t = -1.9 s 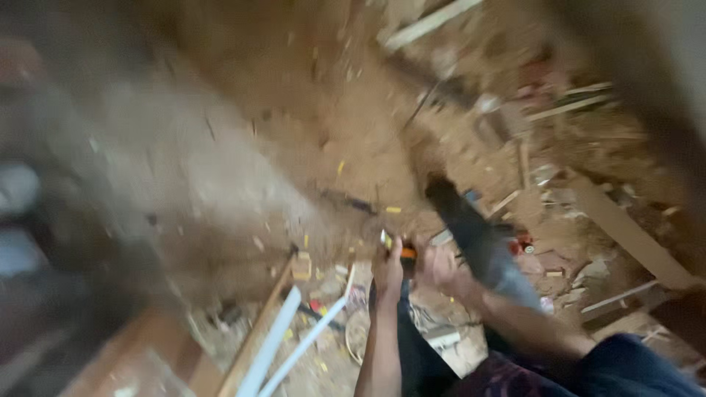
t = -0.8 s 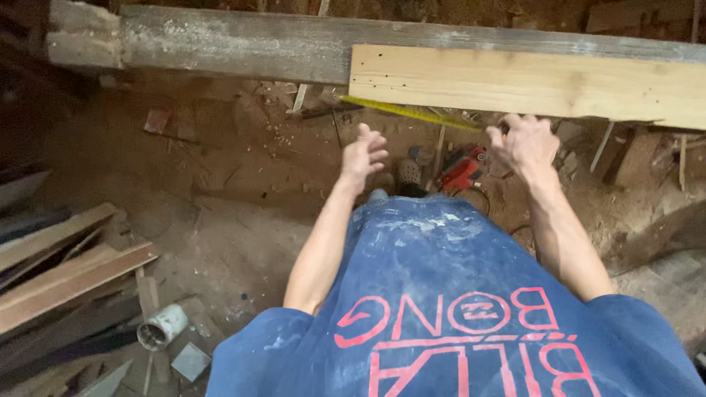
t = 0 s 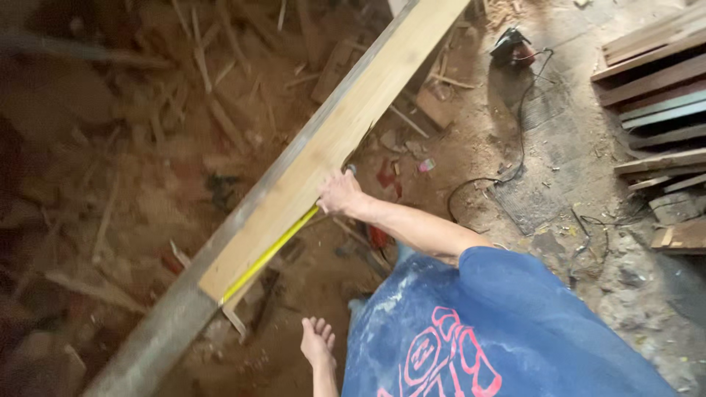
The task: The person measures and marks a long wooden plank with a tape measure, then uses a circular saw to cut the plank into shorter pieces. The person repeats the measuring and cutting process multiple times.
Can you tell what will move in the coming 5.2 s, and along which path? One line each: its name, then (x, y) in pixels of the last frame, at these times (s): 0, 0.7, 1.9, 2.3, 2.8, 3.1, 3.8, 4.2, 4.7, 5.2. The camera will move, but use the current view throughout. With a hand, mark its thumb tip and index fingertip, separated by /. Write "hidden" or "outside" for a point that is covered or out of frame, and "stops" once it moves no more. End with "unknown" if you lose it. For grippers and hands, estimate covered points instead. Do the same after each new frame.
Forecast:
black and orange tape measure: (338, 185) (482, 47) outside outside outside outside (495, 17) (470, 73) stops
red and silver circular saw: (513, 49) (513, 49) (513, 49) (513, 49) (513, 49) (513, 49) (513, 49) (513, 49) (520, 38) outside
left hand: (305, 320)/(316, 316) (480, 111)/(471, 112) outside outside outside outside outside (524, 18)/(517, 23) outside outside
right hand: (321, 207)/(327, 194) (480, 50)/(484, 38) outside outside outside outside (507, 7)/(512, 9) (493, 77)/(490, 78) (525, 39)/(525, 39) outside

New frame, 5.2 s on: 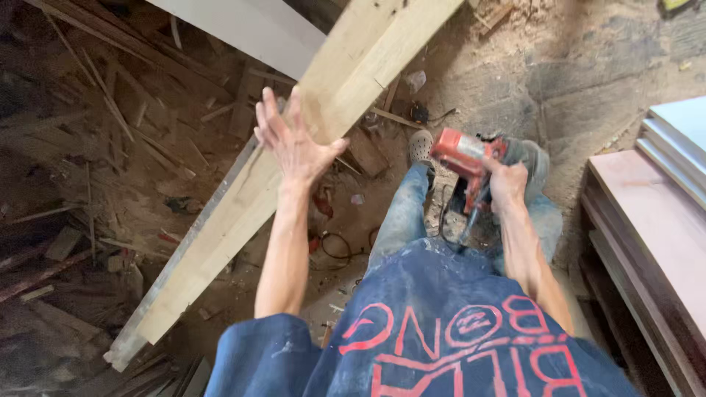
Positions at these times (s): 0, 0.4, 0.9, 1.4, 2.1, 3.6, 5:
red and silver circular saw: (488, 163) (466, 201) (404, 160) (406, 161) (389, 138) (486, 169) (474, 64)
left hand: (346, 140)/(291, 85) (339, 146)/(304, 85) (346, 144)/(294, 97) (335, 134)/(287, 101) (317, 147)/(290, 119) (331, 159)/(286, 123) (403, 165)/(400, 162)
right hand: (483, 155)/(482, 158) (429, 248)/(449, 215) (358, 225)/(364, 195) (354, 226)/(359, 200) (338, 203)/(341, 181) (467, 220)/(483, 180) (426, 118)/(424, 114)

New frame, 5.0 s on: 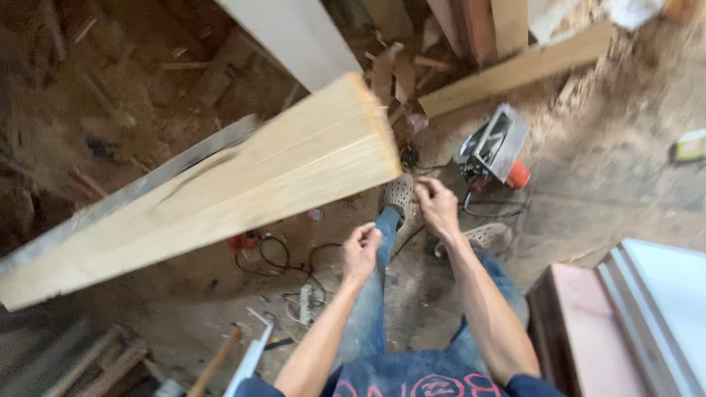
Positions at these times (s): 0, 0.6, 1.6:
long pale wooden plank: (215, 201) (150, 299) outside
left hand: (377, 230)/(374, 222) (195, 282)/(222, 257) outside
right hand: (420, 187)/(419, 179) (254, 326)/(295, 283) outside

